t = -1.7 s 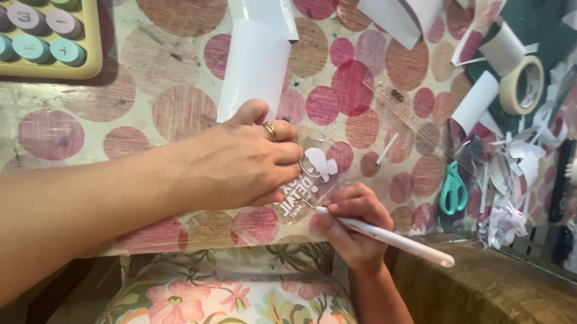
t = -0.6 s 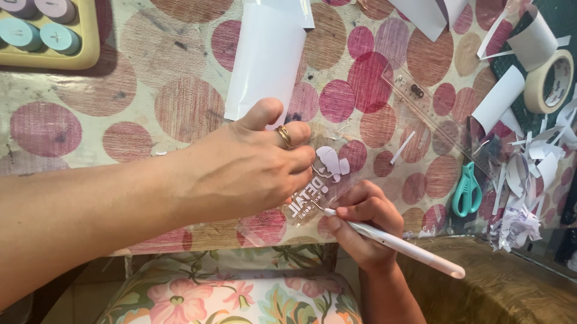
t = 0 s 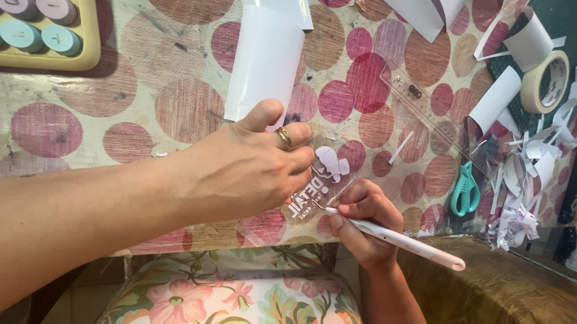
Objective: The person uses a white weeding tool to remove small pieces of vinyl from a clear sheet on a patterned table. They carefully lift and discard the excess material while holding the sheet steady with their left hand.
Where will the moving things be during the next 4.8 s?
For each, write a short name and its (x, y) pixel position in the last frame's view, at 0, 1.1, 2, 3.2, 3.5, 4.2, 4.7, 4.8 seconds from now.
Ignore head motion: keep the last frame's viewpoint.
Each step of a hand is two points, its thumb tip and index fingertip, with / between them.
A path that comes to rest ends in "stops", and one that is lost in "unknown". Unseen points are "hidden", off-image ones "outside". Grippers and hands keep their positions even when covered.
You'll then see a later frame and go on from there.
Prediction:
white weeding tool: (393, 238) (393, 239) (391, 240) (402, 230) (417, 241) outside (441, 317) (442, 317)
left hand: (289, 171)/(281, 175) (289, 171)/(279, 176) (291, 171)/(281, 177) (286, 187)/(286, 173) (277, 201)/(296, 170) (321, 285)/(314, 283) (273, 287)/(273, 284) (268, 287)/(271, 284)
right hand: (333, 216)/(347, 219) (333, 215)/(349, 220) (331, 215)/(347, 220) (351, 218)/(362, 218) (381, 224)/(388, 223) (377, 306)/(390, 305) (402, 285)/(410, 285) (402, 284)/(411, 284)

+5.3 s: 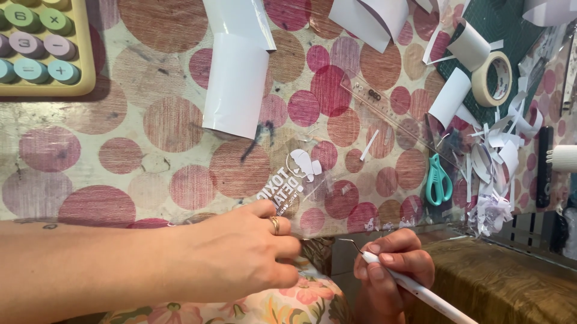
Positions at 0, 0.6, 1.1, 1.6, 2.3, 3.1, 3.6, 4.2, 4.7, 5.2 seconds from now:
white weeding tool: (415, 289) (416, 281) (394, 244) (380, 239) (381, 234) (385, 212) stops
clear sheet with white vinyl lettering: (288, 184) (288, 184) (292, 185) (284, 205) (280, 212) stops
left hand: (277, 276)/(267, 276) (279, 247)/(297, 240) (263, 205)/(285, 201) (265, 209)/(270, 211) (264, 219)/(261, 218) (253, 195)/(286, 191) (257, 197)/(291, 187) (264, 192)/(291, 181) (263, 193)/(292, 182) (258, 194)/(292, 180)
right hand: (377, 264)/(384, 262) (376, 254)/(388, 251) (349, 211)/(362, 211) (332, 205)/(346, 213) (331, 203)/(346, 203) (333, 194)/(346, 196) stops

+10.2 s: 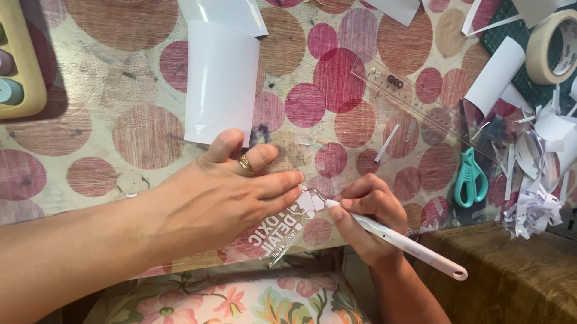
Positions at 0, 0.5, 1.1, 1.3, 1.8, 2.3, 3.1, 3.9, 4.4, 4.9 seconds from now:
white weeding tool: (391, 237) (390, 240) (402, 234) (408, 229) (425, 228) (429, 264) (420, 289) (443, 313) (444, 317) (443, 309)
clear sheet with white vinyl lettering: (280, 224) (281, 224) (282, 225) (282, 225) (287, 220) (302, 209) (290, 228) (292, 224) stops
small white vinyl scrap: hidden hidden (309, 204) (309, 208) (338, 204) (341, 227) (325, 237) hidden hidden hidden
left hand: (260, 206)/(294, 185) (258, 202)/(294, 183) (263, 207)/(295, 182) (259, 207)/(293, 185) (257, 191)/(300, 186) (254, 191)/(290, 200) (280, 231)/(283, 222) (276, 262)/(297, 269) (293, 252)/(286, 244) (292, 216)/(256, 204)
right hand: (335, 209)/(352, 215) (333, 210)/(350, 216) (340, 214)/(359, 221) (348, 215)/(364, 221) (388, 215)/(393, 213) (391, 245)/(396, 244) (375, 262)/(384, 264) (403, 282)/(413, 279) (403, 284)/(413, 282) (400, 274)/(409, 274)

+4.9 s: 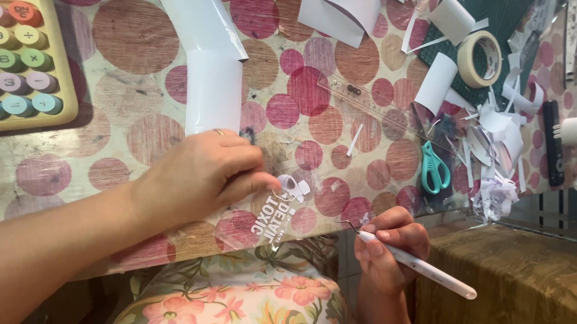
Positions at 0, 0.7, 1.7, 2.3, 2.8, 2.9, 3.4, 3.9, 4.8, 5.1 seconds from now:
white weeding tool: (413, 262) (403, 226) (366, 207) (368, 199) (369, 197) (369, 199) (368, 199) (370, 199) (396, 223) (403, 246)
left hand: (276, 185)/(247, 183) (283, 162)/(285, 154) (250, 185)/(279, 179) (248, 185)/(280, 181) (249, 185)/(280, 178) (250, 186)/(280, 178) (254, 185)/(280, 178) (250, 185)/(281, 178) (259, 184)/(284, 175) (273, 182)/(273, 173)
right hand: (375, 239)/(382, 238) (357, 206)/(369, 207) (313, 189)/(326, 191) (316, 186)/(331, 188) (316, 186)/(333, 189) (316, 185)/(333, 189) (315, 185)/(331, 188) (316, 188)/(334, 191) (353, 217)/(358, 215) (355, 218)/(363, 214)

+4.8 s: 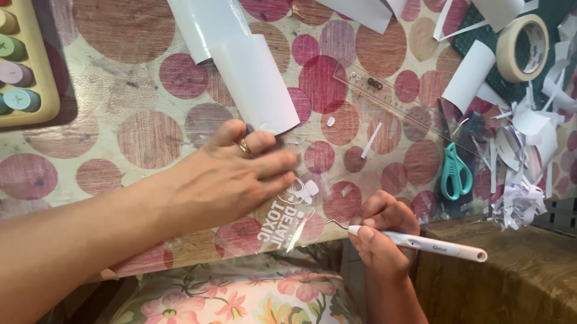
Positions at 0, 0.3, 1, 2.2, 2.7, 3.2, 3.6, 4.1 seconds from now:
white weeding tool: (412, 242) (418, 267) (343, 258) (376, 275) (434, 302) (441, 256) (441, 254) (452, 267)
clear sheet with white vinyl lettering: (287, 215) (289, 210) (288, 212) (288, 214) (286, 212) (289, 201) stops
left hand: (263, 187)/(290, 177) (279, 189)/(279, 176) (271, 191)/(281, 172) (274, 194)/(278, 178) (271, 197)/(279, 179) (257, 194)/(276, 177) (268, 197)/(278, 177) (265, 195)/(280, 177)
right hand: (365, 230)/(370, 228) (366, 230)/(375, 226) (326, 212)/(328, 208) (364, 223)/(367, 217) (413, 249)/(414, 245) (414, 228)/(410, 226) (415, 223)/(416, 232) (428, 232)/(435, 239)

